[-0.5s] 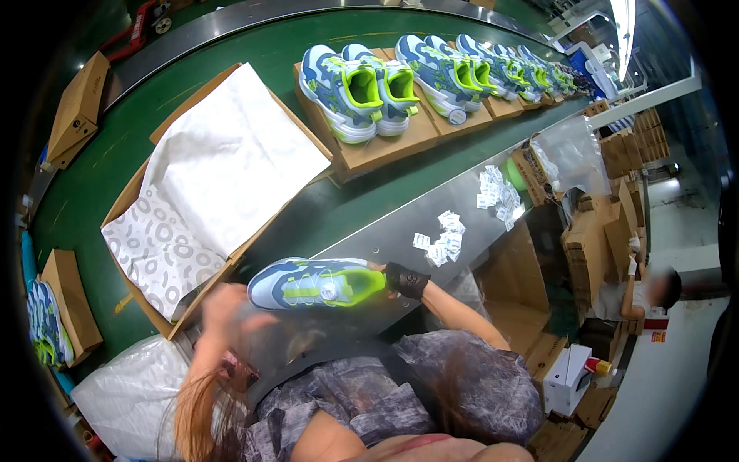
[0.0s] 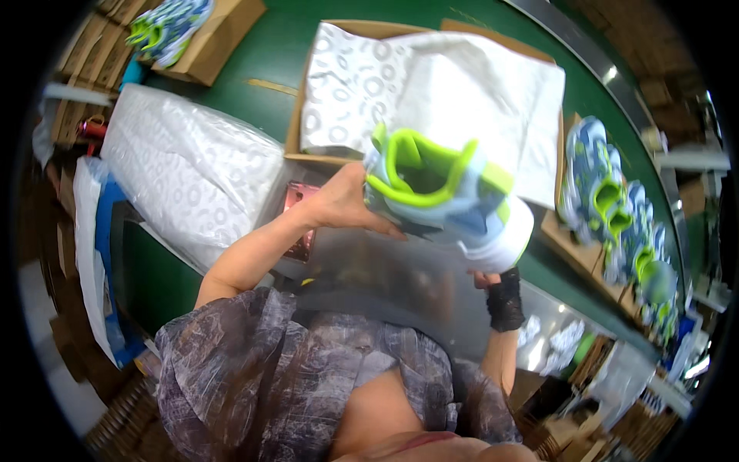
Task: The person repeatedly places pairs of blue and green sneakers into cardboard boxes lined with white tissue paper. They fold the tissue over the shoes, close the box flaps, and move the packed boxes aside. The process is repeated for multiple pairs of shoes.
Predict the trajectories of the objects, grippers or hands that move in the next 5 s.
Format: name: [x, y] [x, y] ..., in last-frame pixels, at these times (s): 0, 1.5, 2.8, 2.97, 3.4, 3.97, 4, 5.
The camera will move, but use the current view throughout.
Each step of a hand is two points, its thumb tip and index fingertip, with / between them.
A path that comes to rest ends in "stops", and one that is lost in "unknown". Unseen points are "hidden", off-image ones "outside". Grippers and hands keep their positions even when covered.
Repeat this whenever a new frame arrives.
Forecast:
cardboard shoe box: [425, 110] [419, 108] [137, 327] [137, 327] [137, 327] [137, 327] [137, 327] hidden
blue and green sneaker: [587, 179] [584, 166] [395, 290] [397, 297] stops
blue and green sneaker: [613, 196] [611, 193] [428, 250] [430, 255] [424, 264] stops
cardboard shoe box: [572, 240] [572, 240] [572, 240] [572, 240] [532, 170] [502, 199] stops
small white desiccant packet: hidden hidden hidden hidden hidden [532, 202] [508, 190] [369, 208]
left hand: [395, 236]/[407, 188] [322, 75]/[351, 86] [454, 242]/[442, 217] [456, 245]/[431, 235] [487, 234]/[482, 181] [412, 215]/[406, 198] [394, 211]/[391, 196] [211, 94]/[199, 65]
right hand: [480, 268]/[478, 250] [552, 177]/[584, 148] [441, 327]/[447, 308] [490, 263]/[496, 245] [517, 220]/[555, 194] [532, 219]/[550, 192] [506, 213]/[523, 181] [353, 250]/[386, 114]

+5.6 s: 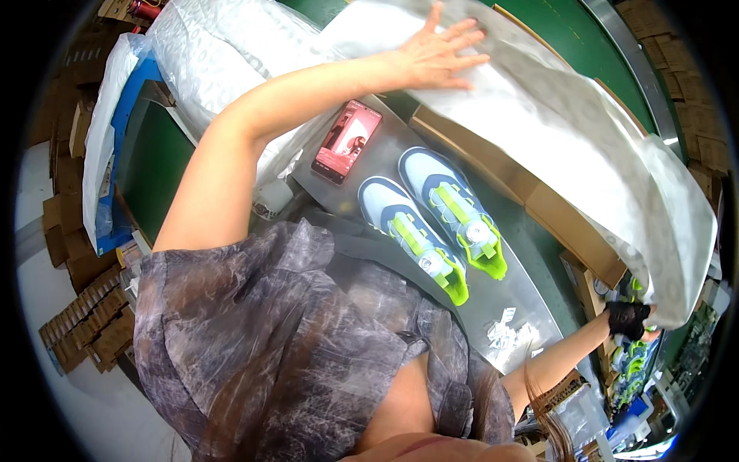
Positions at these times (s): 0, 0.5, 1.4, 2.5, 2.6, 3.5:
blue and green sneaker: [413, 240] [413, 240] [413, 240] [463, 214] [473, 209] [548, 133]
blue and green sneaker: [455, 211] [455, 211] [558, 95] hidden hidden hidden
cardboard shoe box: [531, 187] [531, 187] [531, 187] [531, 187] [531, 187] [585, 133]
white patterned tissue paper: [554, 127] [557, 139] [519, 88] [556, 121] stops
left hand: [469, 86]/[489, 54] [450, 31]/[436, 48] [394, 40]/[397, 38] [439, 237]/[481, 195] [448, 216]/[484, 174] [521, 111]/[514, 122]
right hand: [655, 298]/[659, 326] [608, 252]/[624, 241] [552, 145]/[557, 144] [501, 253]/[496, 247] [520, 250]/[512, 240] [547, 215]/[567, 215]

